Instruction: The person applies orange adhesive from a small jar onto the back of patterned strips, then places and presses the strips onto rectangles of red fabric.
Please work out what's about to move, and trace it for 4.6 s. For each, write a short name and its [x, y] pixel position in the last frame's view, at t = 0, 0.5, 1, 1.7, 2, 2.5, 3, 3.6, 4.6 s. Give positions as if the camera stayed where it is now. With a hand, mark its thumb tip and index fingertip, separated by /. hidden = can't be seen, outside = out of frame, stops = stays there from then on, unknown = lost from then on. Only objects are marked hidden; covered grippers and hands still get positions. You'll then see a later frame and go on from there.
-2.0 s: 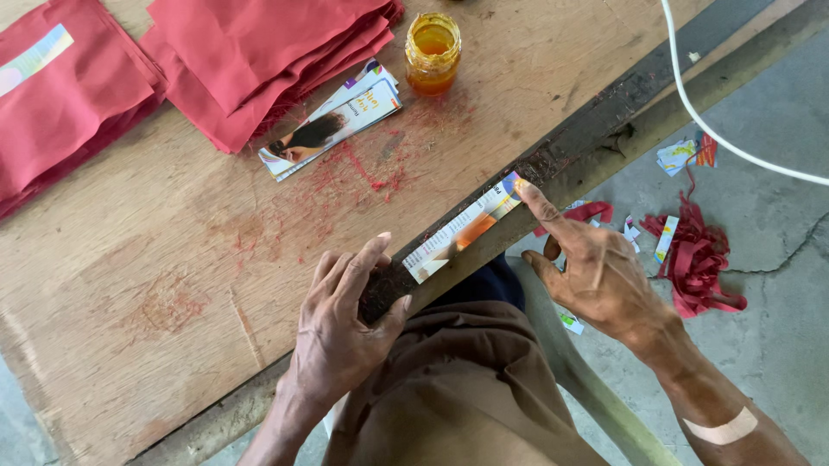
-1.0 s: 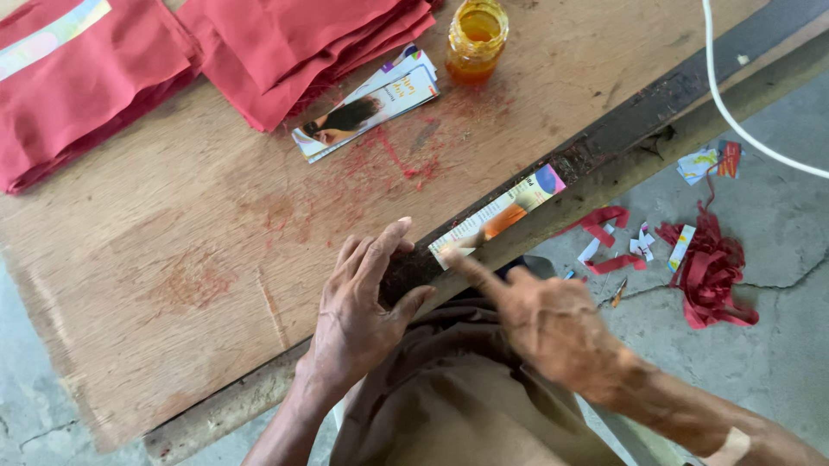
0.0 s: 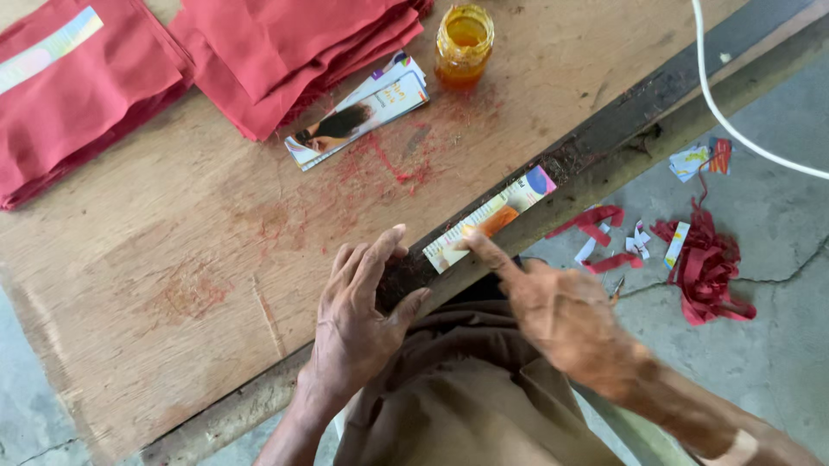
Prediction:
left hand: [424, 292]/[399, 224] [424, 300]/[401, 223] [423, 296]/[401, 223] [423, 294]/[401, 217] [455, 297]/[424, 236] [447, 291]/[435, 249] [435, 293]/[419, 255] [438, 274]/[438, 247] [484, 224]/[488, 186]
right hand: [522, 287]/[478, 225] [502, 305]/[452, 236] [547, 260]/[524, 195] [495, 308]/[442, 247] [532, 287]/[473, 245] [539, 276]/[513, 212] [474, 325]/[440, 255] [510, 291]/[497, 233] [563, 218]/[572, 142]

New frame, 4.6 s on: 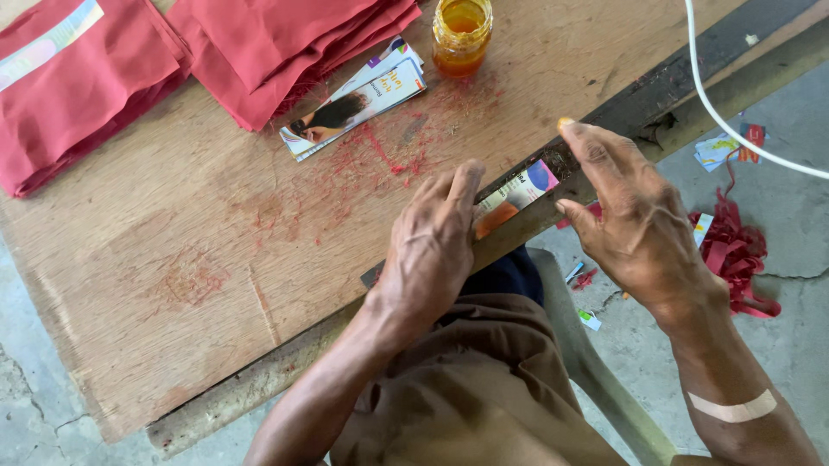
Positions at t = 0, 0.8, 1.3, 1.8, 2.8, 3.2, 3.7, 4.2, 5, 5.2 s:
patterned paper strip: [494, 211] [494, 211] [494, 211] [478, 208] [478, 205] [482, 204] [487, 199] [475, 199] stops
left hand: [475, 212]/[478, 172] [423, 275]/[411, 225] [439, 279]/[427, 218] [434, 274]/[424, 222] [434, 275]/[424, 221] [436, 273]/[426, 219] [437, 272]/[427, 212] stops
right hand: [557, 205]/[564, 125] [449, 278]/[431, 226] [563, 171]/[549, 104] [544, 177]/[554, 95] [548, 165]/[562, 74] [545, 167]/[552, 80] [546, 147]/[555, 66] [552, 138]/[508, 69] [536, 150]/[525, 65] [542, 144]/[525, 70]

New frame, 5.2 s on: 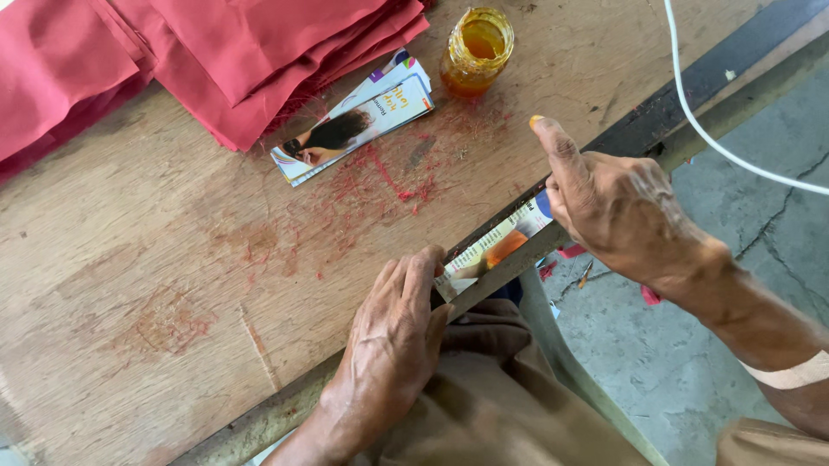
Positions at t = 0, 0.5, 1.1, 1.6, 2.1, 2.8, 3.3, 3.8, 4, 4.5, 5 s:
right hand: [553, 186]/[549, 116] [558, 191]/[554, 127] [555, 210]/[561, 143] [551, 201]/[566, 136] [553, 185]/[537, 139] [566, 191]/[561, 141] [550, 193]/[559, 128] [558, 209]/[557, 161] [563, 206]/[551, 171] [553, 210]/[544, 174] [585, 178]/[572, 138]

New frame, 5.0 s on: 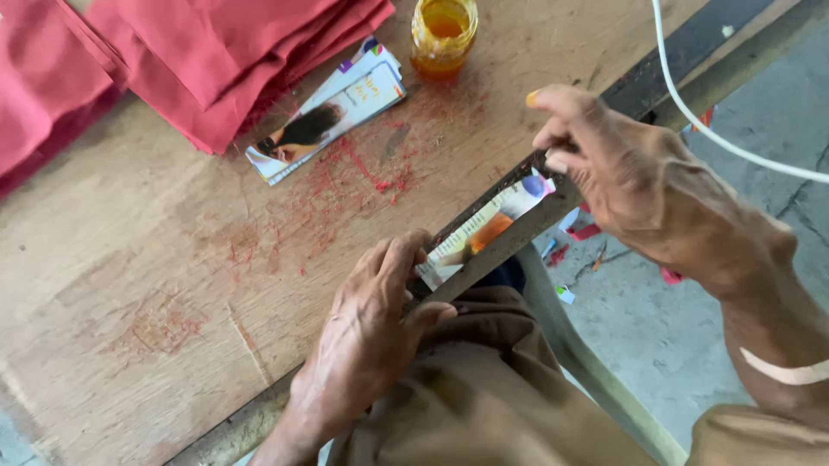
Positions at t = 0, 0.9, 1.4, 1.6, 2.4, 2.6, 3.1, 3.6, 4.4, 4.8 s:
patterned paper strip: [484, 229] [512, 218] [515, 234] [508, 239] [500, 226] [501, 230] [482, 379] [393, 301] [457, 127] [461, 100]
red fabric rectangle: [244, 22] [244, 22] [244, 22] [244, 22] [244, 22] [244, 22] [244, 22] [244, 22] [244, 22] outside
left hand: [444, 309]/[425, 241] [533, 220]/[539, 170] [520, 202]/[529, 157] [520, 196]/[524, 159] [526, 222]/[543, 176] [516, 222]/[548, 168] [444, 388]/[541, 321] [292, 326]/[280, 220] [249, 85]/[236, 7] [251, 65]/[215, 20]
right hand: [563, 158]/[542, 118] [574, 170]/[586, 105] [547, 206]/[600, 149] [547, 209]/[589, 143] [539, 220]/[578, 151] [583, 183]/[589, 131] [502, 332]/[427, 194] [432, 312]/[371, 205] [508, 154]/[501, 5] [502, 128]/outside

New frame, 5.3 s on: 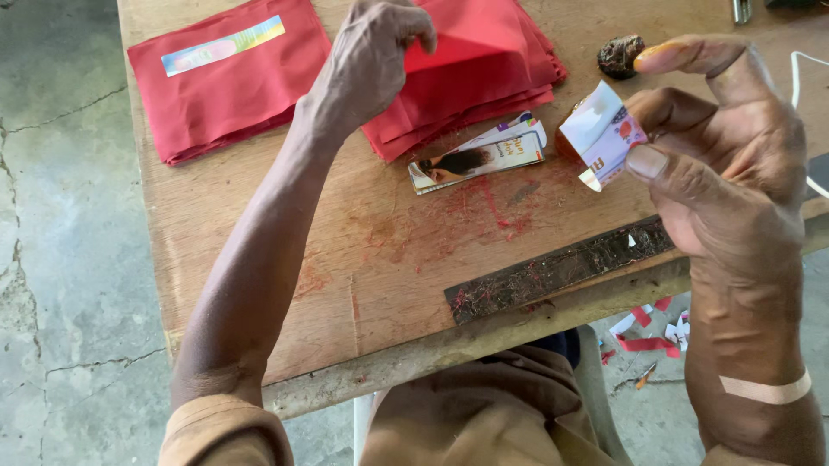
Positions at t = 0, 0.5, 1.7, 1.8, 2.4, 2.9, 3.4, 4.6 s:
patterned paper strip: [602, 135] [631, 130] [357, 274] [353, 265] [315, 240] [315, 249] [323, 252] [331, 246]
red fabric rectangle: [460, 39] [371, 156] [356, 276] stops
left hand: [395, 35]/[414, 35] [368, 230]/[396, 192] [312, 294]/[302, 286] [291, 297]/[277, 294] [238, 282]/[232, 289] [246, 285]/[239, 283] [257, 277]/[254, 288] [262, 272]/[251, 285]
right hand: [639, 151]/[662, 79] [660, 160]/[679, 77] [347, 274]/[329, 213] [356, 242]/[337, 183] [351, 202]/[347, 137] [355, 214]/[355, 154] [355, 214]/[349, 155] [393, 186]/[371, 151]

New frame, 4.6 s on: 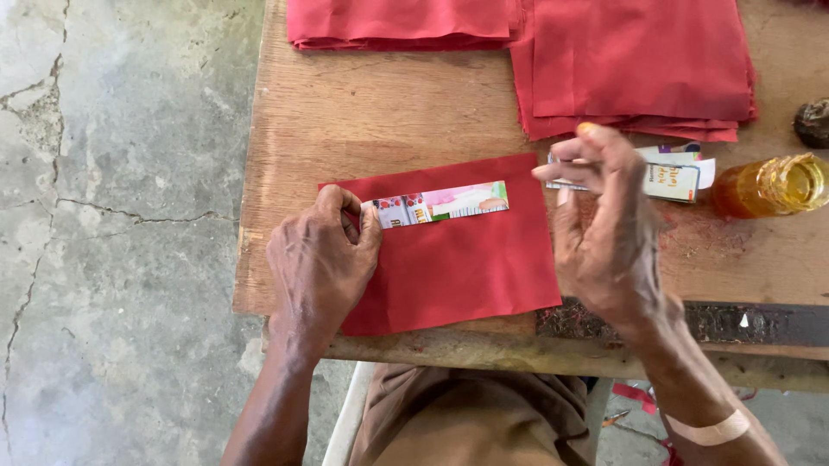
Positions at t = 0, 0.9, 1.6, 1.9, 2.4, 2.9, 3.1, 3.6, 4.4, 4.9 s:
left hand: [374, 209]/[355, 218] [339, 222]/[247, 163] [333, 218]/[262, 165] [419, 261]/[412, 201] [361, 258]/[320, 200] [424, 256]/[409, 195] [457, 254]/[442, 193] [396, 274]/[376, 214] [318, 244]/[248, 192] [313, 255]/[249, 204]
right hand: [566, 177]/[582, 131] [534, 227]/[555, 168] [526, 228]/[553, 165] [463, 253]/[476, 180] [447, 247]/[453, 174] [516, 236]/[527, 169] [503, 241]/[501, 181] [442, 253]/[445, 190] [358, 138]/[383, 39] [266, 155]/[281, 55]

